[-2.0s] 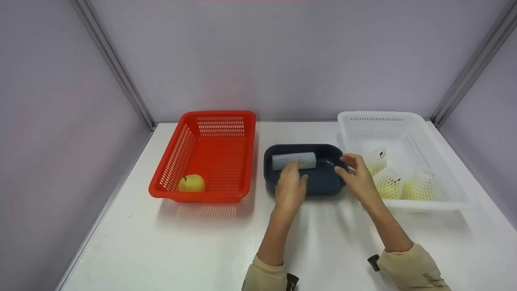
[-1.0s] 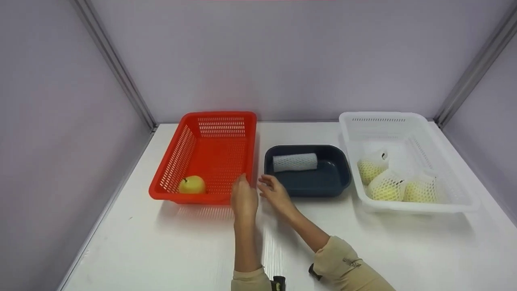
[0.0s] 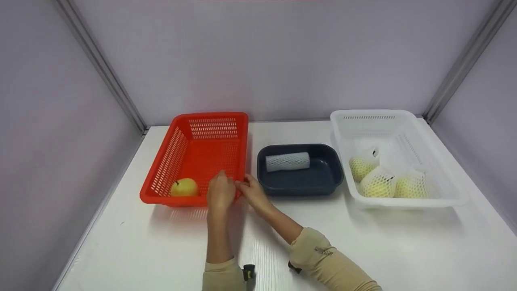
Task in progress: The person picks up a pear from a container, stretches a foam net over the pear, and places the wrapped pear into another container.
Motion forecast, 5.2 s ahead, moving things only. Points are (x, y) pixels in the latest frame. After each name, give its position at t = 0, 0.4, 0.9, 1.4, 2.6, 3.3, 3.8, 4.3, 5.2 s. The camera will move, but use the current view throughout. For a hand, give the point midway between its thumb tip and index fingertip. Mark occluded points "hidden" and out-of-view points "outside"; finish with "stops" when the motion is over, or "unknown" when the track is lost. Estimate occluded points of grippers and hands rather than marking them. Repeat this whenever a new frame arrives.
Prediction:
yellow pear: (184, 189) (184, 189) (187, 188) (190, 186) (201, 178) (200, 176) (197, 166) (209, 161) (261, 178)
left hand: (226, 176) (181, 178) (186, 188) (190, 180) (200, 175) (198, 172) (194, 163) (207, 157) (261, 175)
right hand: (236, 181) (235, 180) (236, 180) (235, 180) (235, 180) (236, 179) (236, 180) (236, 180) (272, 171)

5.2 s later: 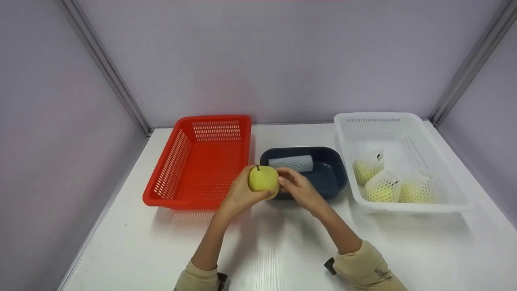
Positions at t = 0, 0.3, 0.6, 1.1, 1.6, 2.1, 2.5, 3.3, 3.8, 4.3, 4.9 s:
yellow pear: (263, 181) (280, 191) (293, 204) (298, 219) (300, 224) stops
left hand: (263, 179) (280, 189) (293, 204) (297, 220) (296, 226) (297, 225) (287, 206) (265, 180) stops
right hand: (275, 174) (284, 188) (294, 202) (298, 216) (300, 222) (301, 221) (302, 220) (302, 190) (302, 169) (300, 163) (303, 170)

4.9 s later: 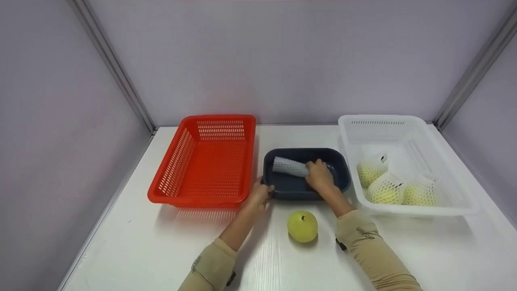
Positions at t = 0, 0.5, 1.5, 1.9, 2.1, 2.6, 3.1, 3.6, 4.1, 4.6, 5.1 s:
white foam net sleeve: (293, 167) (294, 164) (299, 162) (299, 167) (302, 167) (303, 164) (303, 169) (304, 171) (311, 191) (295, 189) (292, 197)
left hand: (270, 180) (269, 182) (272, 186) (274, 195) (278, 195) (291, 183) (299, 187) (308, 192) (296, 189) (294, 186) (290, 186)
right hand: (307, 170) (309, 167) (311, 169) (312, 174) (312, 174) (314, 174) (317, 177) (314, 179) (311, 187) (316, 179) (304, 188)

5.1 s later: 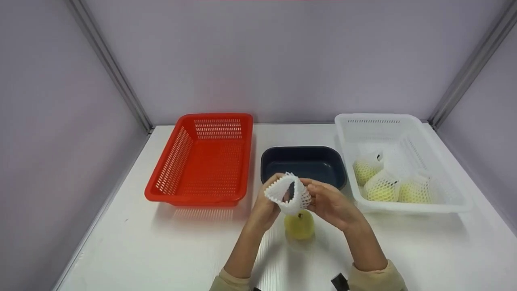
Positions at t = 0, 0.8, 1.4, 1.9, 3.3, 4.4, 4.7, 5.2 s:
white foam net sleeve: (289, 195) (300, 198) (298, 208) (295, 211) (299, 214) (301, 220) stops
left hand: (287, 184) (292, 191) (284, 199) (284, 202) (279, 208) (293, 223) (292, 226) (289, 221)
right hand: (301, 185) (313, 186) (307, 200) (304, 202) (311, 211) (305, 222) stops

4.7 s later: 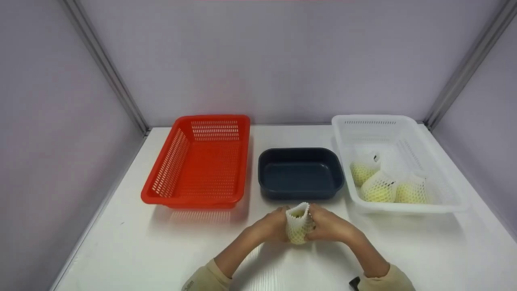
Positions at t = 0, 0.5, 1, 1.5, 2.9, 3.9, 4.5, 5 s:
yellow pear: (298, 228) (298, 227) (298, 228) (298, 227) (301, 176) (301, 168) (307, 168) (311, 175)
white foam net sleeve: (298, 224) (298, 224) (299, 225) (299, 226) (299, 170) (301, 166) (306, 166) (311, 172)
left hand: (290, 228) (287, 223) (289, 222) (288, 226) (289, 176) (295, 169) (288, 167) (297, 176)
right hand: (303, 225) (302, 222) (302, 222) (303, 222) (312, 178) (316, 173) stops

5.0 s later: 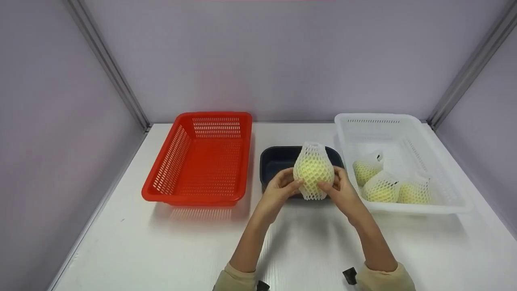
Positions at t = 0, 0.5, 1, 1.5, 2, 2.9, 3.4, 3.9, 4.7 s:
yellow pear: (313, 174) (312, 176) (309, 182) (310, 182) (316, 176) (323, 185) (375, 162) (391, 160) (424, 129)
white foam net sleeve: (313, 171) (312, 174) (309, 178) (310, 182) (316, 174) (324, 181) (385, 160) (400, 159) (435, 128)
left hand: (299, 175) (298, 178) (302, 182) (305, 185) (305, 182) (314, 186) (342, 175) (362, 188) (363, 189)
right hand: (321, 173) (319, 175) (320, 179) (320, 180) (333, 172) (328, 182) (383, 161) (397, 161) (431, 127)

